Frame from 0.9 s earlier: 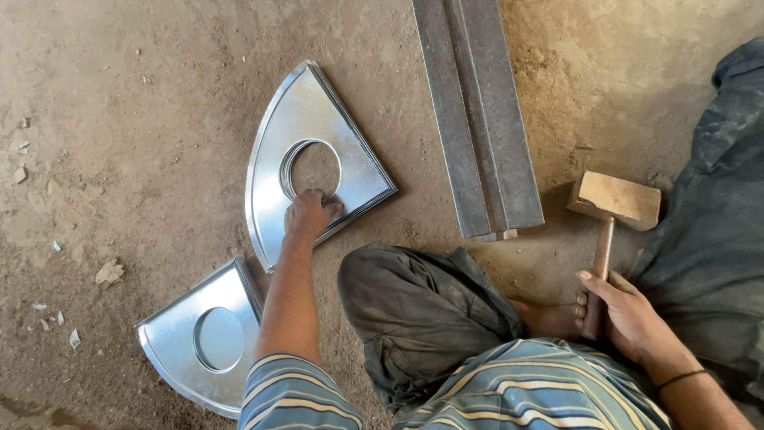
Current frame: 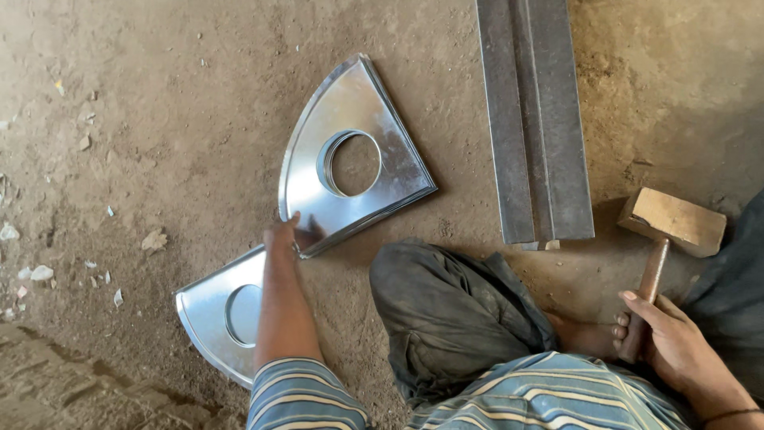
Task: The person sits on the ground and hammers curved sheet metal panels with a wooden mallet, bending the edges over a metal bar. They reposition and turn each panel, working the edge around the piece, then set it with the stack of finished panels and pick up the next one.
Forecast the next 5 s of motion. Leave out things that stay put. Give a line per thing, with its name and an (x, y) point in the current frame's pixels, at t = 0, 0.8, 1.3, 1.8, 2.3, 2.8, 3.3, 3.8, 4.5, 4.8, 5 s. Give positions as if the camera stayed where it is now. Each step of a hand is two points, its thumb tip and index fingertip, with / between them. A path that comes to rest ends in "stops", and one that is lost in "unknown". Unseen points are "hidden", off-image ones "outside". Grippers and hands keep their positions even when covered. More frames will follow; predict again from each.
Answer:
wooden mallet with long brown handle: (664, 242) (625, 202) (622, 210) hidden (644, 118) outside outside outside outside outside (647, 195)
quarter-circle sheet metal panel with round hole: (351, 159) (434, 184) (456, 166) (458, 157) (460, 157) (509, 114) (511, 108) (510, 92) (489, 81) (490, 86) (501, 86)
left hand: (302, 207)/(285, 219) (336, 247)/(343, 240) (457, 185)/(473, 205) (451, 180)/(471, 196) (451, 179)/(478, 203) (505, 130)/(518, 151) (513, 118)/(521, 144) (517, 110)/(526, 130) (506, 102)/(513, 118) (508, 105)/(513, 122) (513, 104)/(517, 125)
right hand: (631, 296)/(625, 302) (605, 306)/(608, 297) (620, 304)/(630, 306) outside (609, 210)/(610, 225) (637, 76)/(619, 82) (634, 137)/(619, 159) (709, 232)/(676, 239) (692, 324)/(682, 323) (677, 322)/(658, 326) (656, 314)/(644, 332)

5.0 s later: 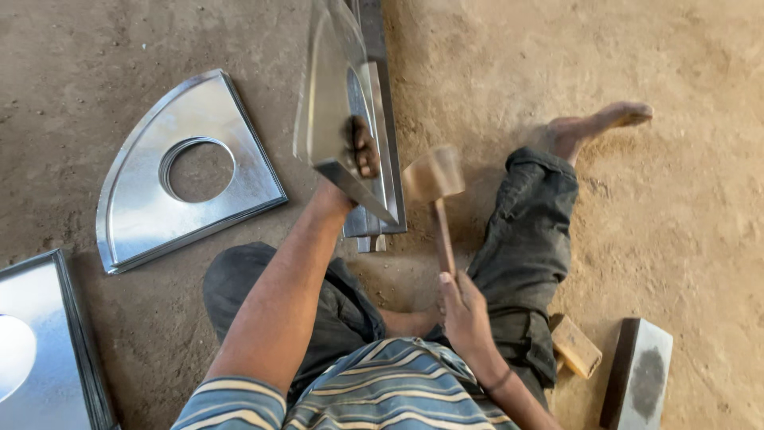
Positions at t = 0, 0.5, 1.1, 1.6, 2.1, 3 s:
wooden mallet with long brown handle: (437, 196) (488, 165) (436, 90) (408, 95) (426, 127) (423, 210)
quarter-circle sheet metal panel with round hole: (346, 113) (360, 150) (365, 190) (365, 190) (350, 157) (344, 110)
left hand: (354, 125)/(357, 141) (356, 172)/(375, 180) (351, 202)/(376, 203) (347, 203)/(375, 200) (343, 165)/(362, 179) (342, 118)/(356, 130)
right hand: (447, 278)/(441, 296) (450, 238)/(441, 248) (429, 179)/(419, 197) (414, 171)/(408, 186) (428, 203)/(426, 218) (440, 278)/(442, 289)

